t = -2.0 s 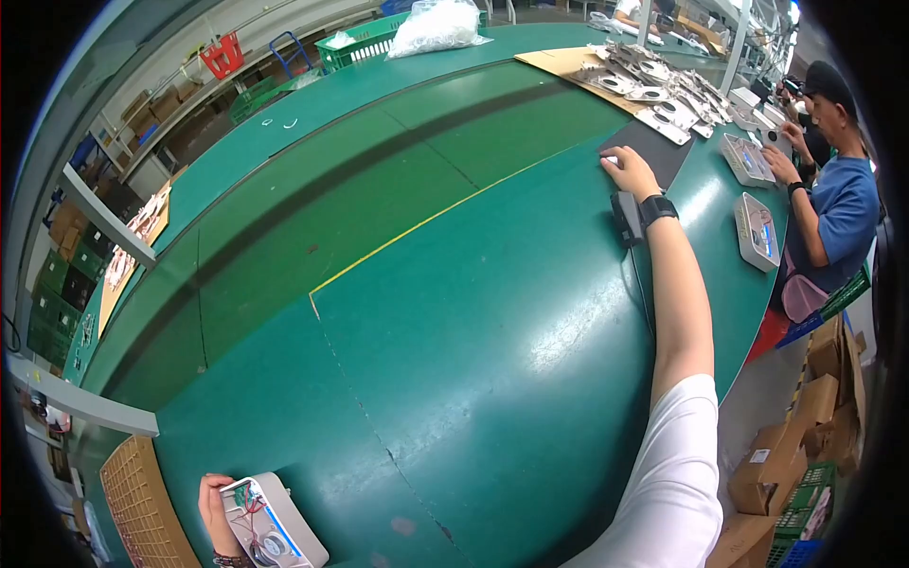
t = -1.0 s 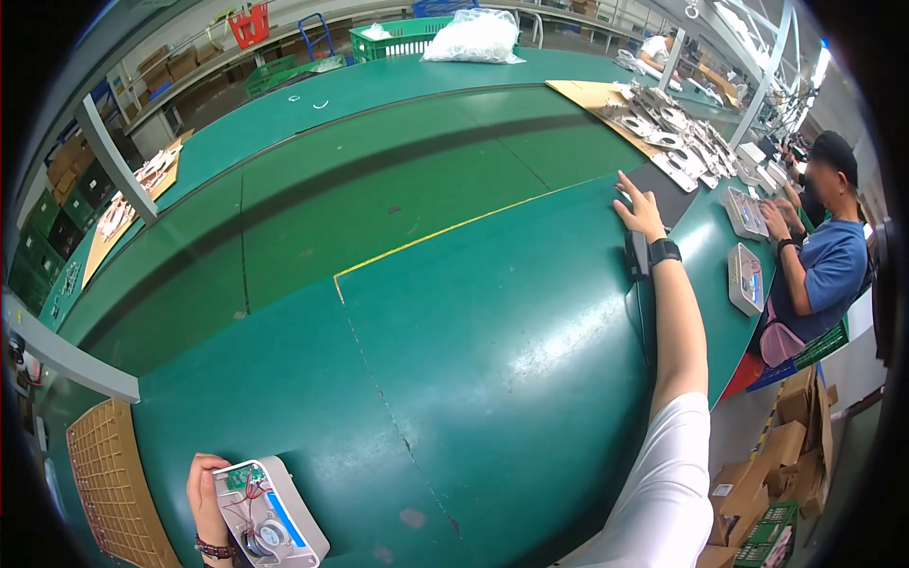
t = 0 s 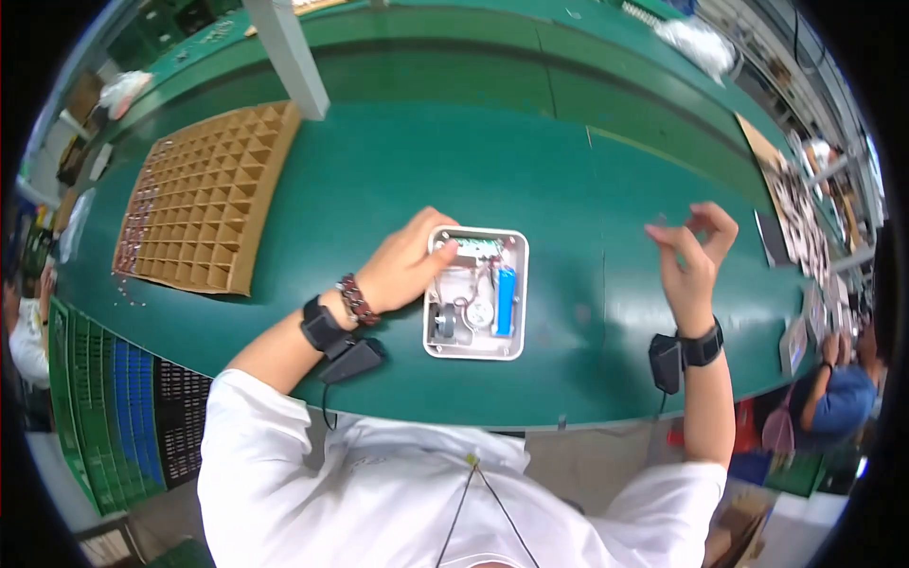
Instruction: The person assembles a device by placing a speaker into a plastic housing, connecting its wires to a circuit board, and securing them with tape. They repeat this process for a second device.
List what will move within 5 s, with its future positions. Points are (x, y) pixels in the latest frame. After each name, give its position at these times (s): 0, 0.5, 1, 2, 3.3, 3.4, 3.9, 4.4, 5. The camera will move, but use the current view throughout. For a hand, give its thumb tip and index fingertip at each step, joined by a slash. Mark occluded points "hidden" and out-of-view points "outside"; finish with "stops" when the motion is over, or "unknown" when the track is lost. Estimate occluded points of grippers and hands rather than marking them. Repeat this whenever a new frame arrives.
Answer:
white plastic device housing: (476, 293) (460, 344) stops
strip of dark tape: (658, 227) (490, 290) (482, 325) (467, 271) (467, 333) stops
left hand: (455, 245)/(453, 231) (429, 323)/(428, 296) (451, 336)/(459, 319) (440, 333)/(438, 323) (442, 326)/(445, 323) (443, 326)/(446, 324) (445, 326)/(448, 324) (451, 326)/(454, 314) (439, 322)/(438, 315)
right hand: (666, 231)/(659, 230) (475, 333)/(460, 298) (474, 377)/(456, 357) (470, 319)/(452, 279) (469, 338)/(497, 258) (467, 338)/(491, 264) (468, 328)/(468, 280) (477, 333)/(474, 330) (473, 348)/(479, 348)

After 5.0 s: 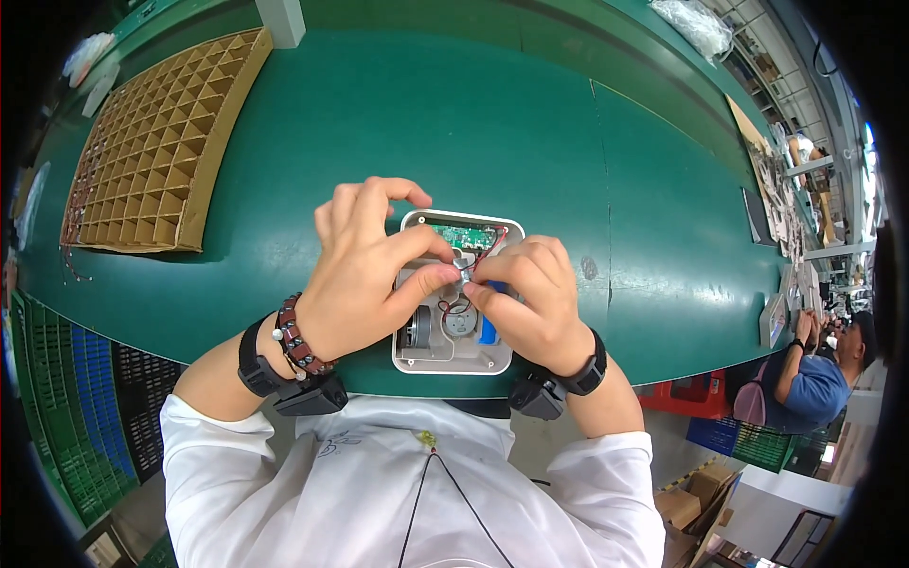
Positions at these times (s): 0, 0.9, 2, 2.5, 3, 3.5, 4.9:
left hand: (429, 267)/(429, 258) (447, 276)/(447, 273) (449, 283)/(448, 272) (440, 276)/(434, 270) (437, 272)/(435, 270) (444, 276)/(429, 272) (434, 273)/(426, 276)
right hand: (470, 297)/(481, 298) (465, 276)/(478, 272) (470, 274)/(482, 268) (469, 277)/(476, 262) (465, 268)/(476, 264) (478, 271)/(487, 283) (474, 279)/(475, 273)

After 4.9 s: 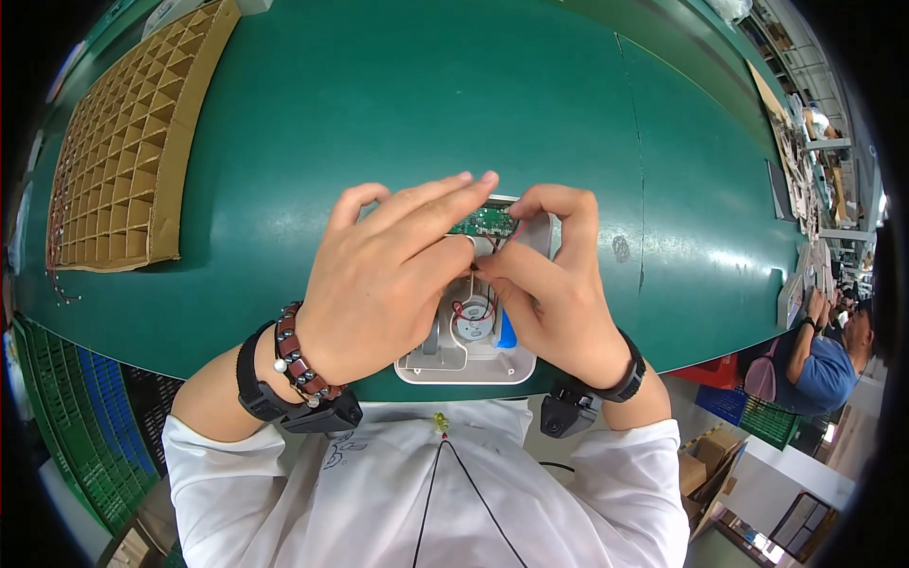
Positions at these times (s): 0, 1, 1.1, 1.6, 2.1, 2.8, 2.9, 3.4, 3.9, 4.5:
white plastic device housing: (472, 291) (467, 291) (468, 300) (472, 280) (477, 257) (721, 172) (749, 174) (770, 188) stops
white plastic device housing: (170, 13) (170, 13) (170, 13) (170, 13) (170, 13) (170, 13) (170, 13) outside (292, 123) (368, 201)
left hand: (447, 266)/(438, 271) (429, 262)/(431, 280) (429, 265)/(433, 283) (442, 269)/(449, 276) (431, 247)/(448, 239) (339, 152)/(359, 162) (342, 157)/(361, 178) (366, 159)/(375, 182) (89, 136)/(86, 132) (63, 128)/(62, 132)
right hand: (494, 268)/(496, 265) (484, 274)/(484, 268) (483, 279)/(483, 273) (499, 296)/(494, 286) (495, 289)/(493, 262) (565, 117)/(572, 53) (425, 61)/(408, 0) outside (418, 187)/(420, 170) (422, 279)/(428, 271)

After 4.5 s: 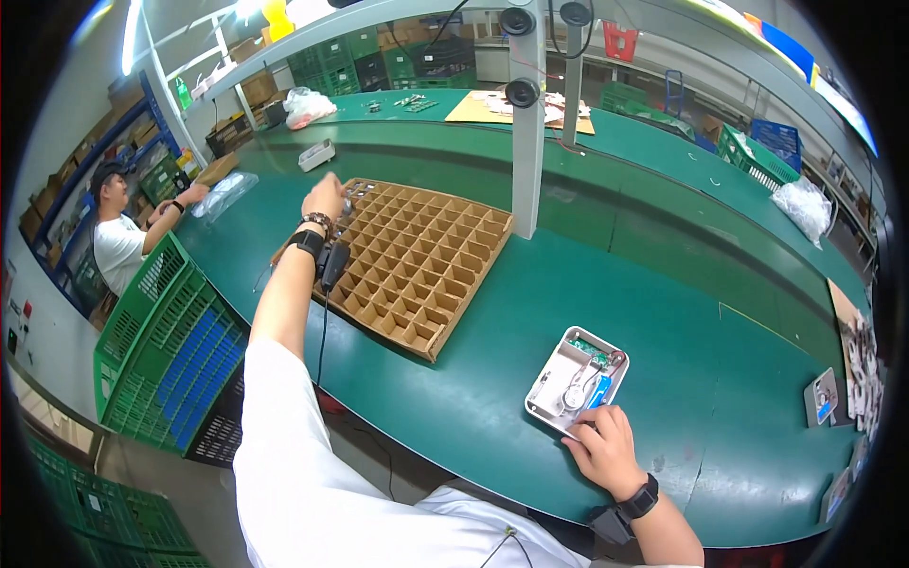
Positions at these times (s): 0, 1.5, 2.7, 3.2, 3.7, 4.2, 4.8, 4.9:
white plastic device housing: (577, 382) (579, 399) (575, 392) (579, 401) stops
round black speaker with wires: (345, 206) (637, 406) (559, 409) (548, 418) stops
left hand: (341, 189)/(336, 190) (582, 370)/(597, 351) (530, 408)/(555, 372) (523, 430)/(556, 370) (521, 435)/(551, 373) (521, 429)/(537, 406) (522, 430)/(525, 429) (523, 428)/(523, 428)
right hand: (567, 443)/(575, 436) (665, 405)/(631, 378) (557, 426)/(577, 396) (544, 445)/(561, 414) stops

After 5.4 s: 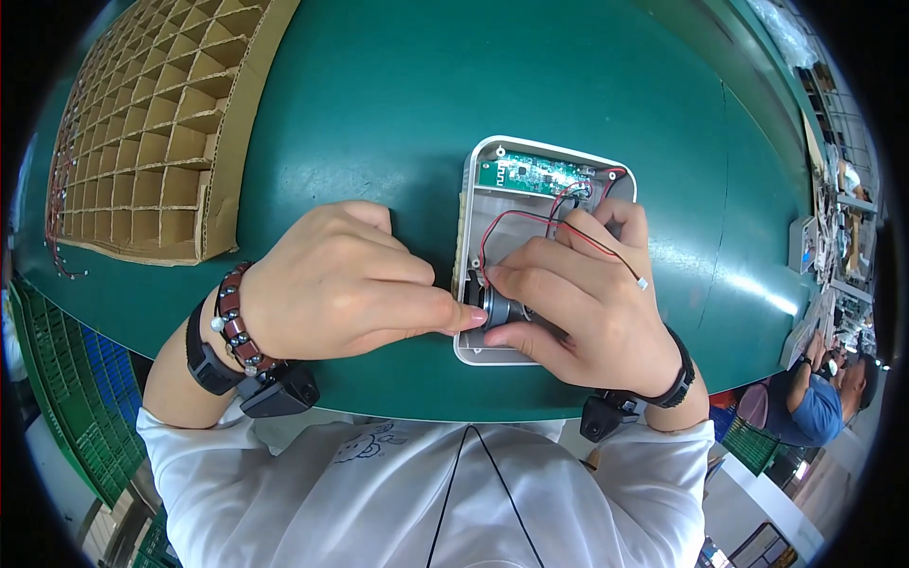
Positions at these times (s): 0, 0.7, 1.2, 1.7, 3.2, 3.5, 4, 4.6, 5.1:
left hand: (442, 325)/(445, 324) (410, 326)/(455, 309) (431, 345)/(450, 318) (408, 347)/(448, 334) (577, 210)/(563, 201) (566, 203)/(544, 199) outside outside (444, 60)/(439, 38)
right hand: (497, 336)/(509, 291) (493, 336)/(508, 289) (495, 348)/(507, 299) (487, 356)/(499, 301) (603, 223)/(646, 189) (604, 196)/(626, 184) (543, 196)/(547, 190) (565, 216)/(578, 213) (570, 204)/(574, 197)

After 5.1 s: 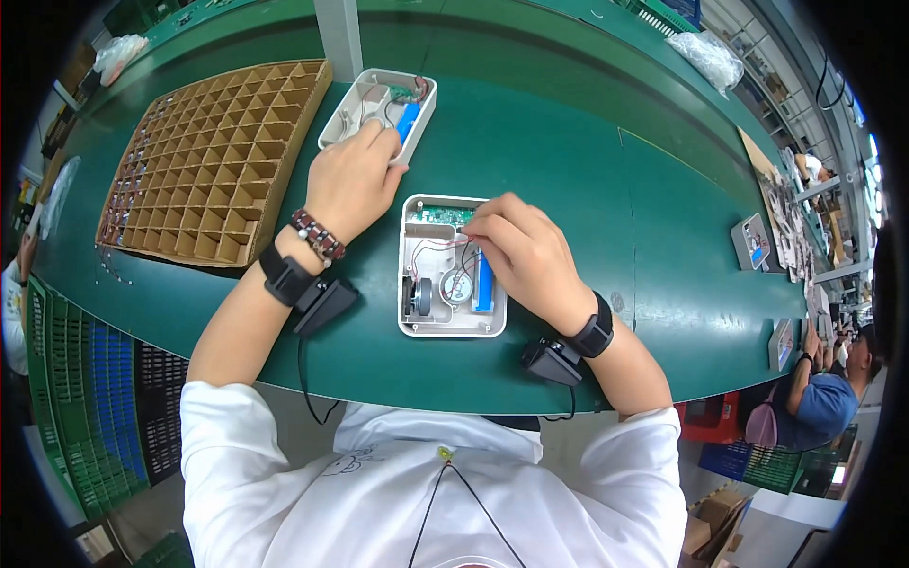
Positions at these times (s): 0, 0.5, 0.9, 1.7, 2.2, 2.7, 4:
white plastic device housing: (453, 266) (449, 263) (447, 262) (439, 265) (599, 281) (776, 324) (780, 344)
white plastic device housing: (379, 118) (381, 128) (381, 128) (381, 128) (385, 127) (366, 130) (490, 208)
left hand: (397, 162)/(392, 148) (430, 215)/(427, 195) (428, 215)/(435, 205) (422, 214)/(430, 205) (367, 190)/(367, 159) (332, 161)/(327, 135) (455, 162)/(459, 184)
right hand: (480, 241)/(477, 232) (483, 234)/(481, 223) (481, 233)/(480, 224) (480, 279)/(469, 242) (521, 346)/(535, 316) (733, 289)/(731, 273) (139, 157)/(139, 154)

